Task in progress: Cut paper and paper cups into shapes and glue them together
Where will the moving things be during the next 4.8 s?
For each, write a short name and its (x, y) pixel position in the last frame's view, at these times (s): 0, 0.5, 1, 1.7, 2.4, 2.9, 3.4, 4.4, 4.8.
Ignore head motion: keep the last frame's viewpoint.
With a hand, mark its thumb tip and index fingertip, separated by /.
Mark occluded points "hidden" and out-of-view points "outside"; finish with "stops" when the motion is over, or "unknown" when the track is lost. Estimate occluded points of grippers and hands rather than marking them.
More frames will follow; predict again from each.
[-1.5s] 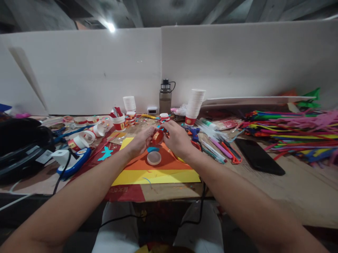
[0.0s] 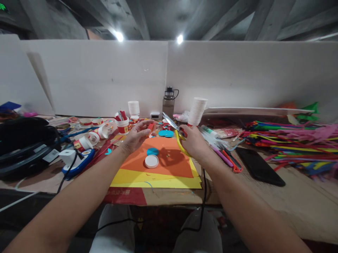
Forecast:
red paper cup section with orange disc: (151, 127) (144, 121) (148, 123) stops
scissors with yellow and red handles: (177, 131) (172, 139) (169, 144) stops
left hand: (152, 130)/(154, 122) (143, 122)/(146, 115) (147, 126)/(151, 118) (148, 127)/(152, 118) (149, 127)/(153, 120) (146, 126)/(151, 118) (145, 126)/(152, 119) (147, 127)/(153, 120) (152, 128)/(154, 120)
right hand: (181, 138)/(178, 129) (166, 144)/(167, 145) (161, 148)/(163, 150) (162, 149)/(167, 152) (163, 150)/(168, 154) (162, 150)/(168, 153) (162, 146)/(168, 153) (161, 147)/(165, 152) (161, 147)/(165, 153)

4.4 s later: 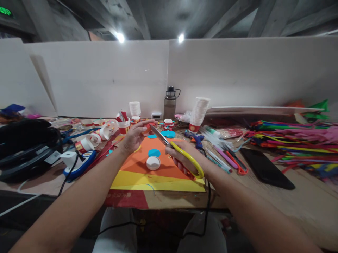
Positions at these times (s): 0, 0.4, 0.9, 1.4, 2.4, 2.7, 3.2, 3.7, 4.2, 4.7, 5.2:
red paper cup section with orange disc: (149, 127) (149, 127) (142, 127) (147, 131) (148, 134) (148, 135) (147, 135) (147, 136) (150, 136) (151, 134) (151, 131)
scissors with yellow and red handles: (171, 145) (170, 146) (168, 147) (175, 141) (175, 143) (174, 143) (173, 142) (173, 143) (176, 143) (175, 138) (177, 140)
left hand: (148, 128)/(154, 121) (153, 130)/(155, 121) (147, 125)/(146, 124) (151, 129)/(149, 127) (153, 132)/(152, 130) (152, 131)/(152, 129) (152, 131)/(152, 130) (152, 132)/(151, 131) (154, 131)/(153, 132) (153, 130)/(152, 130) (152, 129)/(152, 126)
right hand: (163, 149)/(167, 154) (163, 149)/(167, 155) (163, 148)/(163, 155) (176, 146)/(173, 139) (177, 147)/(173, 140) (177, 146)/(173, 139) (178, 146)/(172, 140) (178, 146)/(172, 142) (180, 148)/(175, 144) (170, 144)/(173, 140) (168, 144)/(172, 147)

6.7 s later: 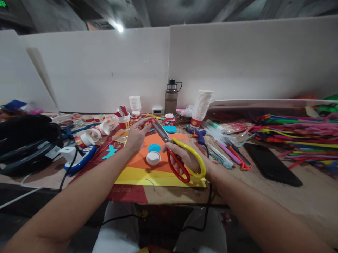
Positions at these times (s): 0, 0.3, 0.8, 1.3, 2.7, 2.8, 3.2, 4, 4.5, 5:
scissors with yellow and red handles: (172, 143) (172, 143) (172, 144) (172, 144) (177, 136) (176, 137) (176, 138) (177, 138) (177, 139) (176, 140)
left hand: (153, 123)/(154, 118) (153, 122)/(154, 118) (153, 123)/(154, 118) (153, 123)/(155, 118) (152, 122)/(150, 120) (152, 122)/(150, 121) (152, 122)/(152, 122) (153, 125)/(153, 124) (153, 126)/(153, 126) (153, 127)/(152, 128)
right hand: (167, 143)/(164, 152) (167, 143)/(165, 153) (167, 142)/(164, 153) (167, 143)/(165, 153) (178, 141)/(176, 133) (178, 142)/(176, 133) (178, 143)/(174, 134) (180, 141)/(176, 135) (180, 142)/(176, 136) (178, 143)/(174, 137)

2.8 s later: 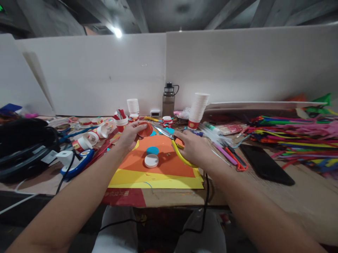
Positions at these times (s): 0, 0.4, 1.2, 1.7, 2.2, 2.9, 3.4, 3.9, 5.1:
red paper cup section with orange disc: (145, 129) (145, 130) (145, 132) (146, 133) (145, 134) (147, 134) (149, 137) (140, 136) (143, 135)
white paper cup base: (151, 161) (151, 161) (151, 161) (151, 161) (151, 161) (151, 161) (151, 161) (151, 161) (155, 141)
left hand: (149, 125)/(148, 123) (150, 125)/(149, 125) (150, 128)/(151, 126) (150, 128)/(150, 128) (150, 130)/(150, 131) (151, 129)/(149, 129) (153, 133)/(152, 134) (144, 129)/(142, 131) (142, 128)/(147, 127)
right hand: (176, 144)/(173, 135) (175, 145)/(172, 136) (177, 143)/(174, 137) (178, 144)/(173, 138) (175, 146)/(171, 139) (175, 143)/(173, 142) (180, 148)/(180, 145) (176, 146)/(174, 143) (155, 141)/(151, 133)

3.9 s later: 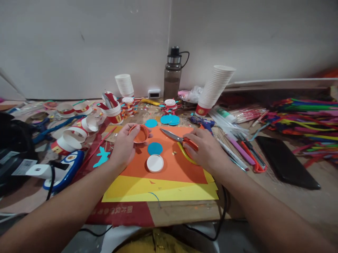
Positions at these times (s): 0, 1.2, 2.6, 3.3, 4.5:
red paper cup section with orange disc: (139, 134) (142, 133) (155, 138) (157, 140) (154, 134)
white paper cup base: (155, 163) (159, 144) (162, 137) (163, 139) (167, 134)
scissors with yellow and red handles: (181, 141) hidden (200, 148) stops
left hand: (143, 126)/(141, 127) (140, 124)/(147, 122) (159, 147)/(161, 126) (160, 150)/(162, 128) (156, 146)/(155, 123)
right hand: (185, 144)/(182, 140) (162, 154)/(153, 134) (157, 148)/(163, 132) (161, 149)/(160, 132) (163, 141)/(168, 131)

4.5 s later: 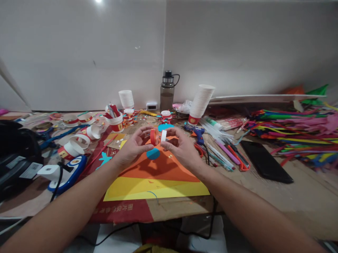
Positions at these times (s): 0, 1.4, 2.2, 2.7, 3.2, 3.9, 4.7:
red paper cup section with orange disc: (153, 137) (155, 143) (157, 146) (157, 145) (154, 142) stops
white paper cup base: (164, 138) (159, 143) (161, 145) (159, 142) (155, 138) (159, 144) (157, 144)
left hand: (155, 146)/(154, 128) (158, 153)/(160, 132) (159, 151)/(162, 137) (153, 139)/(161, 138) (149, 136)/(159, 134) (153, 154)/(159, 132) (153, 154)/(158, 131)
right hand: (160, 142)/(164, 134) (156, 150)/(160, 138) (157, 148)/(164, 142) (165, 134)/(165, 140) (164, 136)/(164, 135) (156, 152)/(161, 137) (160, 151)/(158, 136)

